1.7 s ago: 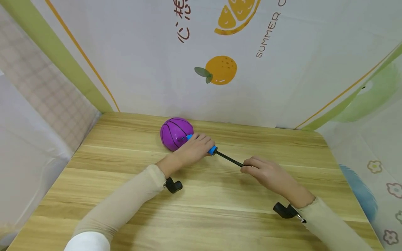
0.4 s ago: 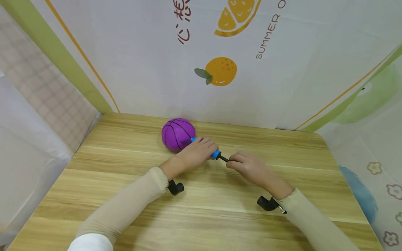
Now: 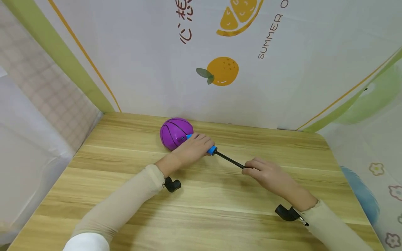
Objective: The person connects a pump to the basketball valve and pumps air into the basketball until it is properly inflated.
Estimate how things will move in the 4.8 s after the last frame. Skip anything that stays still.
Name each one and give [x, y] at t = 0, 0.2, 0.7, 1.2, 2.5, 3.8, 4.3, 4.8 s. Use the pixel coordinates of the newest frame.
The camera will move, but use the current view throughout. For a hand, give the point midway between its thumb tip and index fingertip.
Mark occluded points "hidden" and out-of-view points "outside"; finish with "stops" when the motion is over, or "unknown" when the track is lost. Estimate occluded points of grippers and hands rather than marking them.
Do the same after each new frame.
right hand: [242, 174] [244, 174] [232, 165] [224, 161] [237, 168] [238, 168] [244, 171] [229, 163]

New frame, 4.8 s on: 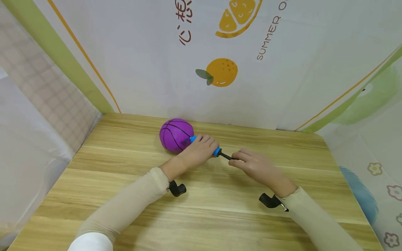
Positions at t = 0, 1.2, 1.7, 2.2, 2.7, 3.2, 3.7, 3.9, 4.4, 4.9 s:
right hand: [229, 163] [241, 171] [242, 170] [226, 163] [227, 163] [242, 171] [236, 167] [231, 164] [225, 162] [235, 168]

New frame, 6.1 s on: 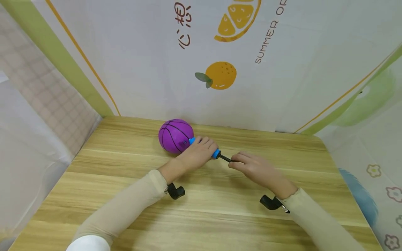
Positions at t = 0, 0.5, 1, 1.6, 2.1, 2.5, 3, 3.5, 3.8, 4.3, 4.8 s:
right hand: [229, 166] [224, 166] [239, 174] [241, 172] [225, 163] [225, 163] [243, 171] [246, 175] [241, 170] [224, 161] [225, 162]

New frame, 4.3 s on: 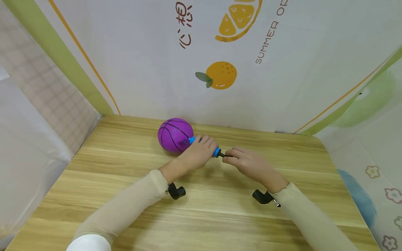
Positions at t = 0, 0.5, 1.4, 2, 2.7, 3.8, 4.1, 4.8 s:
right hand: [224, 161] [224, 162] [244, 169] [225, 161] [234, 165] [233, 165] [224, 161] [238, 168]

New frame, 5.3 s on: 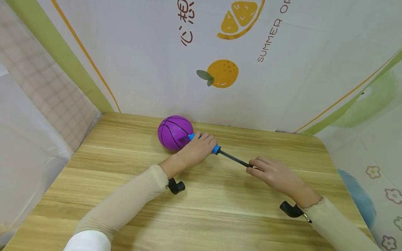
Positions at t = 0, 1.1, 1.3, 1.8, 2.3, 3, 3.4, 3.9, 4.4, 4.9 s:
right hand: [248, 171] [225, 161] [231, 165] [247, 172] [245, 170] [225, 159] [228, 162] [247, 170] [244, 168] [226, 161]

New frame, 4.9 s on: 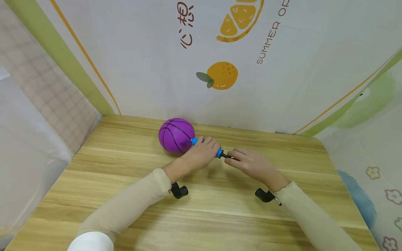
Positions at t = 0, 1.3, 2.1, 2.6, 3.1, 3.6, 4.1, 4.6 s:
small purple basketball: [177, 135] [178, 136] [184, 140] [186, 141] stops
blue hand pump with black plunger: [212, 150] [215, 150] [218, 150] stops
left hand: [212, 153] [204, 138] [191, 139] stops
right hand: [226, 163] [233, 161] [231, 160] [229, 163] [220, 152] [201, 147] stops

